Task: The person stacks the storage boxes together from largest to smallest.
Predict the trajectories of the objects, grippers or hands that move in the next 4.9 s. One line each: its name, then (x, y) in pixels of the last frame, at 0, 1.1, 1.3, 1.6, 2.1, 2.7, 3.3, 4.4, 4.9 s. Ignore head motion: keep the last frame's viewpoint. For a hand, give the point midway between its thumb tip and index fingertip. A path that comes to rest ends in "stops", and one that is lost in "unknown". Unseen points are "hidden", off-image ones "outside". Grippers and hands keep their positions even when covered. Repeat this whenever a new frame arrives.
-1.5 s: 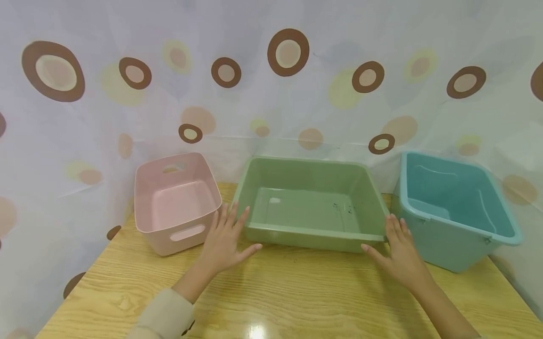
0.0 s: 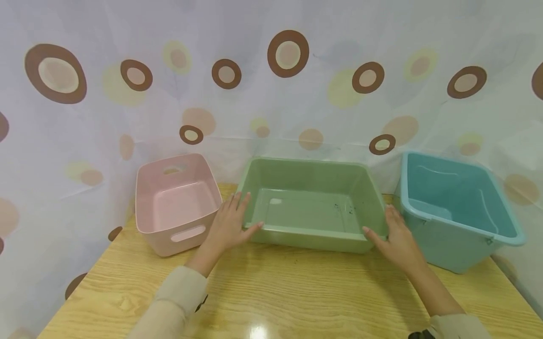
left hand: (262, 206) (263, 193) (262, 192) (263, 190) (259, 189) (254, 189) (251, 190) stops
right hand: (378, 213) (374, 206) (374, 204) (374, 201) (374, 197) (375, 200) (377, 203) (381, 204) (382, 205)

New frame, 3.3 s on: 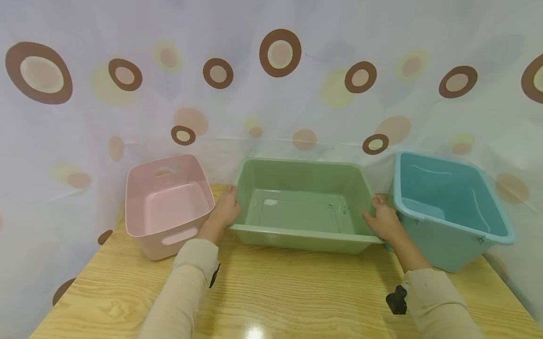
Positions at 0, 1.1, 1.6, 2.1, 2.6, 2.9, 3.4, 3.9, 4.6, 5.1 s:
green plastic tub: (305, 206) (304, 206) (304, 207) (304, 208) (303, 211) (304, 212) (304, 215) (304, 216) stops
left hand: (244, 191) (242, 193) (242, 194) (241, 195) (239, 198) (239, 199) (238, 201) (238, 203) stops
right hand: (370, 202) (375, 204) (375, 205) (376, 206) (377, 209) (377, 210) (377, 212) (378, 214) (380, 217) (380, 218)

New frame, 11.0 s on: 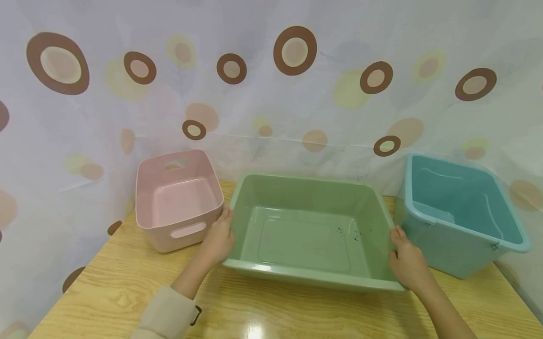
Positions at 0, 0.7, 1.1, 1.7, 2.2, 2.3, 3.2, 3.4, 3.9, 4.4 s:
left hand: (239, 215) (238, 219) (238, 222) (236, 223) (236, 223) (237, 223) (231, 220) (225, 219) (198, 211) (175, 201)
right hand: (394, 236) (395, 239) (396, 241) (396, 242) (396, 241) (397, 242) (368, 236) (352, 236) (315, 235) (288, 232)

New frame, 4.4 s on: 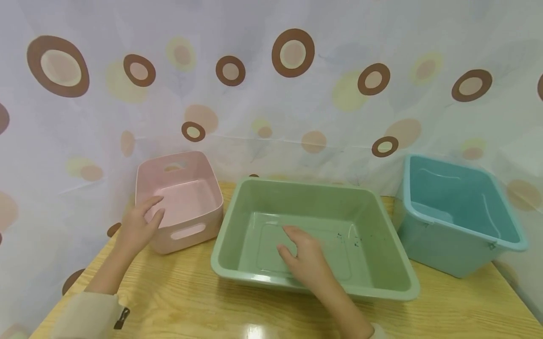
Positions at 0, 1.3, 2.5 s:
left hand: (174, 203) (148, 204) (148, 209)
right hand: (287, 233) (231, 214) (213, 214)

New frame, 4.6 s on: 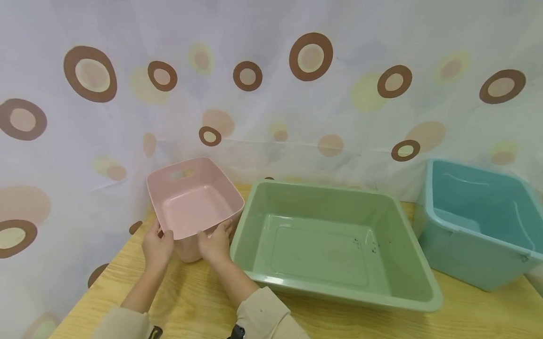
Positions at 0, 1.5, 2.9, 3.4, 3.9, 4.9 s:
pink plastic basket: (193, 207) (188, 212) (186, 215) (185, 215) (183, 216) (178, 219)
left hand: (173, 221) (185, 230) (158, 206) (150, 206) (147, 211) (144, 221)

